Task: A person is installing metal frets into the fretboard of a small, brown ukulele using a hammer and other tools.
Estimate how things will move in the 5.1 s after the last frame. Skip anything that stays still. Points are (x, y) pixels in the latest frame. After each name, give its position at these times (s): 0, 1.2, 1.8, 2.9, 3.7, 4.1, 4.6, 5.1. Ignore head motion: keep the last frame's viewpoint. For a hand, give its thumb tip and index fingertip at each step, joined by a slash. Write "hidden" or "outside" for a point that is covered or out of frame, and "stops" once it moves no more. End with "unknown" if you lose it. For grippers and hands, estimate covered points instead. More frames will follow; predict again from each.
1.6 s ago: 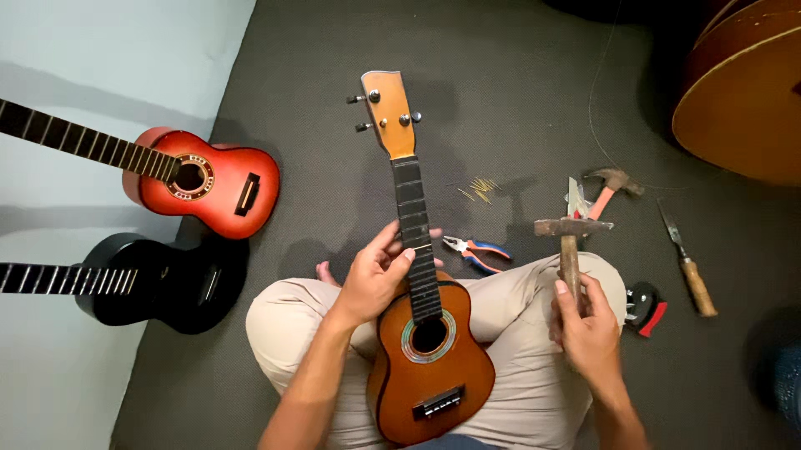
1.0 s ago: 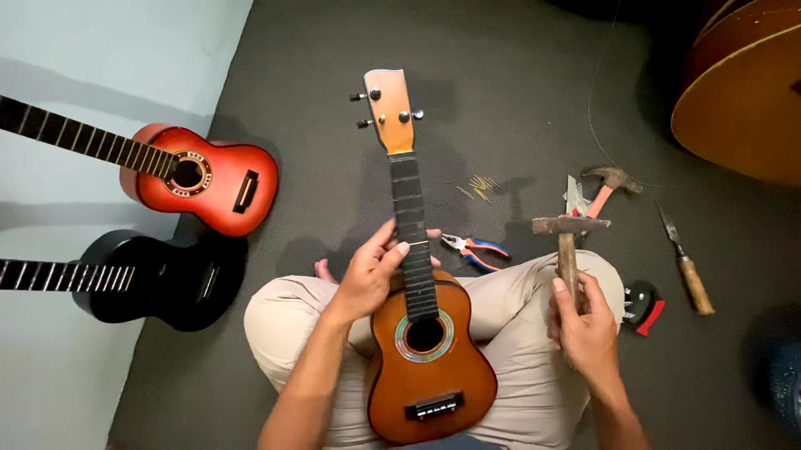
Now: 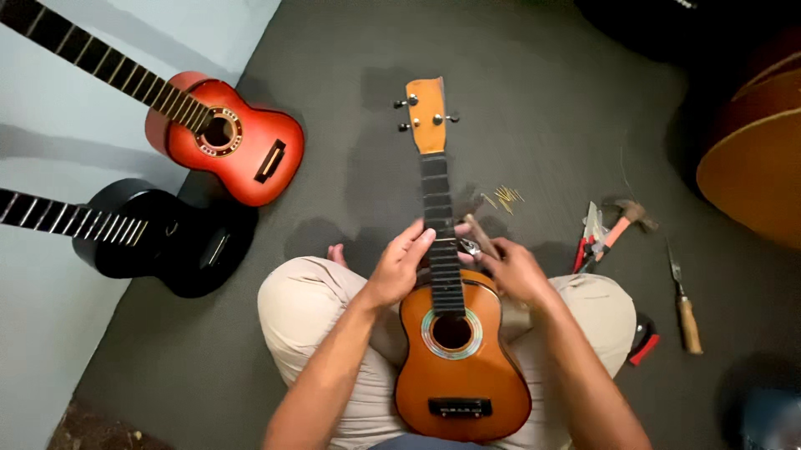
small brown ukulele: (447, 289) (433, 275) (437, 274) (473, 302) (483, 313) stops
thin brass fret wire: hidden hidden hidden (508, 254) (496, 267) stops
left hand: (435, 234)/(444, 219) (404, 203)/(438, 205) (411, 203)/(440, 204) (483, 267)/(493, 221) (477, 262)/(493, 248) (477, 262)/(493, 250) (481, 267)/(490, 248) (480, 269)/(494, 254)
right hand: (474, 259)/(479, 250) (495, 211)/(499, 205) (495, 206)/(499, 204) (522, 264)/(518, 254) (521, 276)/(530, 265) (523, 274)/(527, 269) (524, 271)/(528, 268) (519, 277)/(540, 273)

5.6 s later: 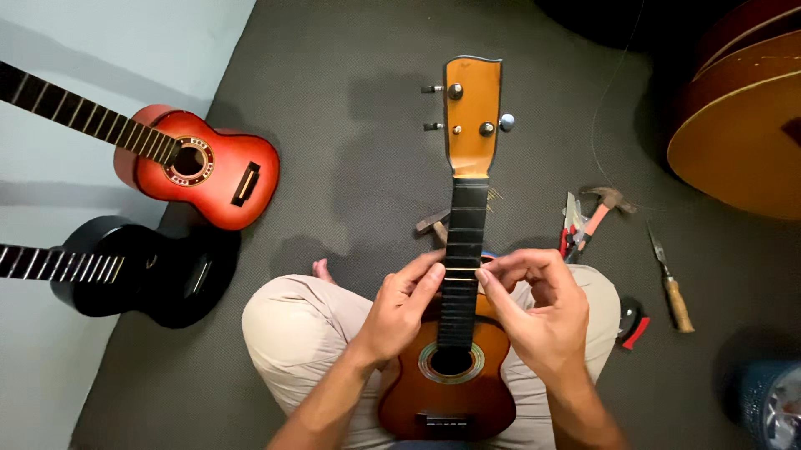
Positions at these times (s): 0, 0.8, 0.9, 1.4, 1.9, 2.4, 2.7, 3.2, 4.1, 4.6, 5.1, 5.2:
right hand: (482, 274)/(502, 266) (482, 275)/(499, 268) (482, 273)/(498, 265) (480, 273)/(498, 263) (485, 279)/(499, 260) (472, 268)/(473, 246) (473, 269)/(474, 248) (473, 268)/(475, 250) (468, 267)/(473, 252) (463, 263)/(470, 245) (485, 260)/(483, 239) (504, 252)/(501, 233)

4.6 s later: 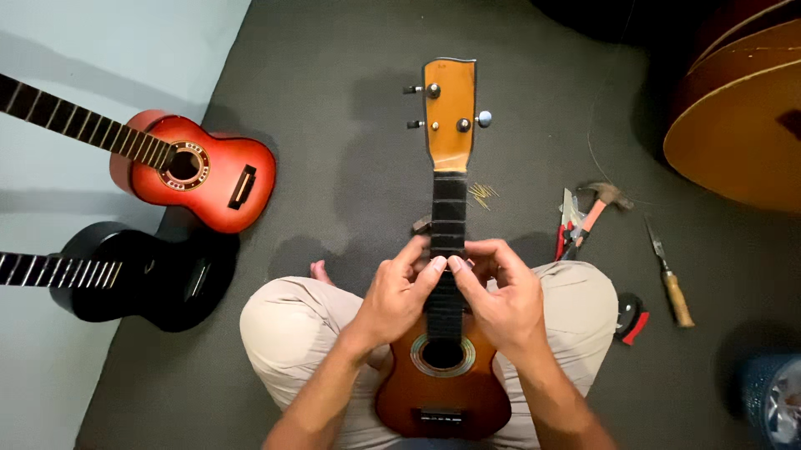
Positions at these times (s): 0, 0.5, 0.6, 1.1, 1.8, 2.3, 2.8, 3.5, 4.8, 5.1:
small brown ukulele: (444, 310) (442, 308) (440, 308) (395, 321) (372, 303) (382, 317) (380, 315) (377, 318) (407, 322) (408, 320)
wooden-handled cross-peen hammer: (422, 225) (422, 225) (422, 225) (452, 248) (482, 257) (459, 298) (470, 308) (479, 298) (452, 263) (495, 263)
thin brass fret wire: (447, 259) (449, 258) (446, 260) (408, 265) (381, 242) (394, 256) (391, 254) (387, 254) hidden hidden
left hand: (439, 262)/(450, 248) (439, 256)/(455, 243) (442, 261)/(458, 250) (400, 270)/(407, 251) (374, 245)/(363, 247) (386, 258)/(383, 253) (385, 255)/(371, 278) (382, 255)/(380, 265) (389, 296)/(409, 281) (393, 297)/(415, 284)
right hand: (455, 262)/(462, 244) (477, 259)/(474, 237) (497, 251)/(493, 231) (447, 262)/(462, 242) (470, 294)/(480, 279) (462, 323)/(477, 295) (467, 327)/(481, 320) (468, 319)/(478, 297) (426, 300)/(433, 282) (480, 285)/(478, 290)

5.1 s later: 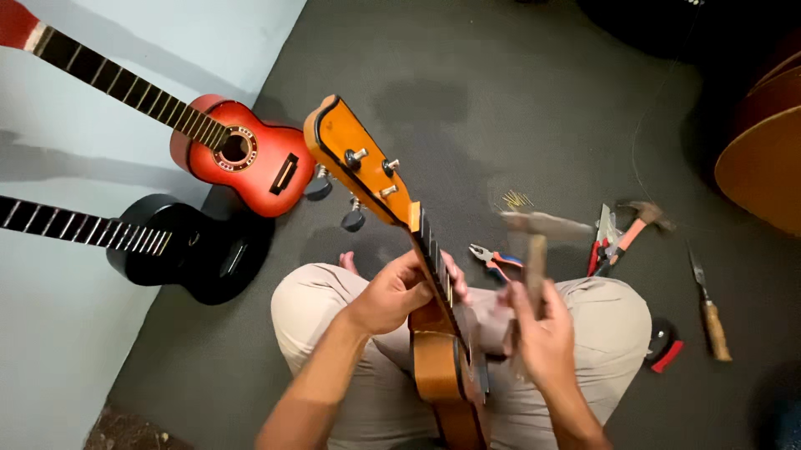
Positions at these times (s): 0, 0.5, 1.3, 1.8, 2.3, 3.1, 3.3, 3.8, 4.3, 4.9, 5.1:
small brown ukulele: (443, 312) (461, 309) (464, 322) (465, 320) (455, 327) (453, 334) (454, 330) (458, 328) (461, 321) (455, 322) (443, 288)
wooden-handled cross-peen hammer: (536, 265) (539, 325) (517, 324) (540, 324) (513, 329) (497, 336) (499, 333) (545, 320) (525, 326) (523, 328) (560, 307)
left hand: (431, 288)/(452, 278) (458, 290)/(469, 280) (450, 290)/(457, 280) (455, 284)/(459, 278) (446, 293)/(450, 284) (455, 308)/(445, 286) (457, 301)/(447, 283) (443, 301)/(451, 297) (449, 280)/(457, 282) (442, 281)/(449, 282) (434, 262)/(440, 227)
right hand: (514, 288)/(510, 294) (546, 357)/(530, 381) (528, 358)/(522, 376) (528, 360)/(513, 363) (515, 364)/(511, 377) (504, 373)/(512, 370) (504, 363)/(502, 375) (546, 347)/(533, 369) (527, 360)/(522, 382) (520, 359)/(514, 366) (554, 338)/(547, 361)

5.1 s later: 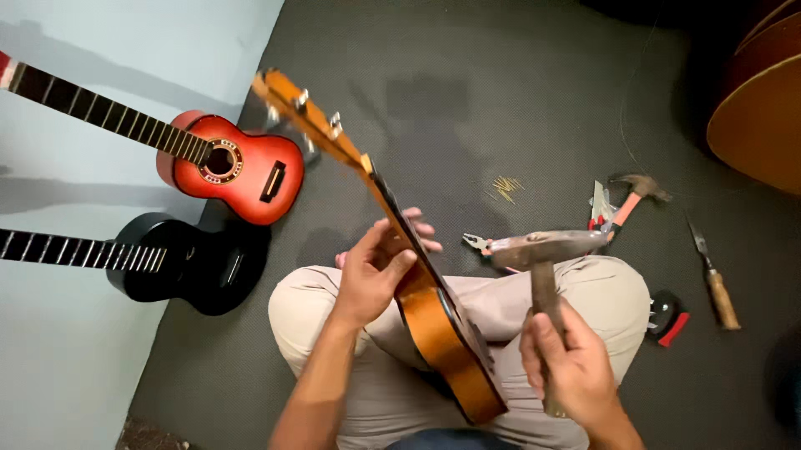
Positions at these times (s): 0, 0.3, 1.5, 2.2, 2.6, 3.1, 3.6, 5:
small brown ukulele: (423, 278) (415, 281) (415, 281) (425, 273) (422, 272) (414, 288) (438, 313) (444, 315)
wooden-handled cross-peen hammer: (544, 288) (560, 279) (466, 241) (427, 234) stops
thin brass fret wire: hidden (393, 235) (400, 222) (413, 216) (408, 218) (402, 230) (437, 262) (446, 271)
thin brass fret wire: hidden hidden hidden hidden hidden (490, 198) (430, 256) (444, 262)
left hand: (411, 252)/(416, 217) (402, 248)/(402, 209) (399, 223)/(414, 204) (416, 218)/(428, 201) (412, 217)/(425, 206) (398, 231)/(411, 209) (422, 260)/(445, 234) (427, 267)/(457, 243)
right hand: (537, 318)/(534, 342) (551, 305)/(545, 329) (458, 261)/(469, 264) (514, 204)/(520, 203) (510, 204)/(516, 204) (503, 209)/(504, 201) (452, 254)/(441, 257) (459, 267)/(470, 266)

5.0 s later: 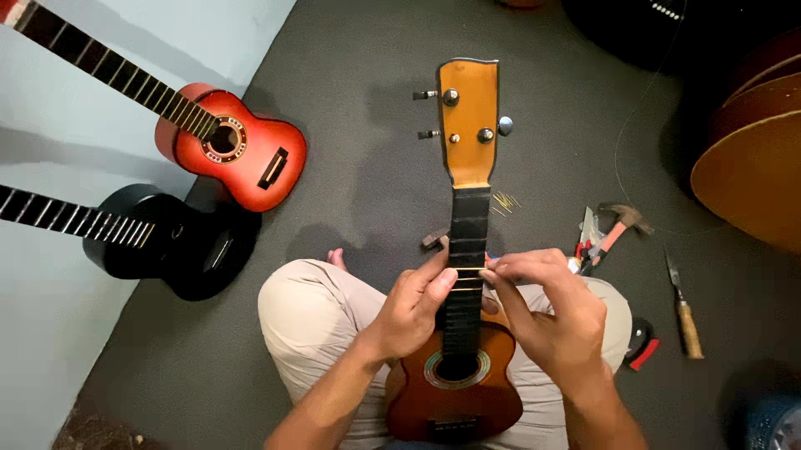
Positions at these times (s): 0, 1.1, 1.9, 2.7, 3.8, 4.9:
thin brass fret wire: (467, 278) (465, 260) (467, 267) stops
thin brass fret wire: (469, 269) (472, 282) stops
left hand: (451, 272)/(478, 252) (452, 278)/(484, 247) (449, 289)/(471, 255) (450, 285)/(481, 256) (458, 289)/(475, 261) (460, 288)/(476, 260)
right hand: (486, 275)/(500, 275) (499, 288)/(517, 279) (492, 297)/(516, 291) (487, 299)/(516, 294) (485, 300)/(513, 291) (484, 293)/(508, 285)

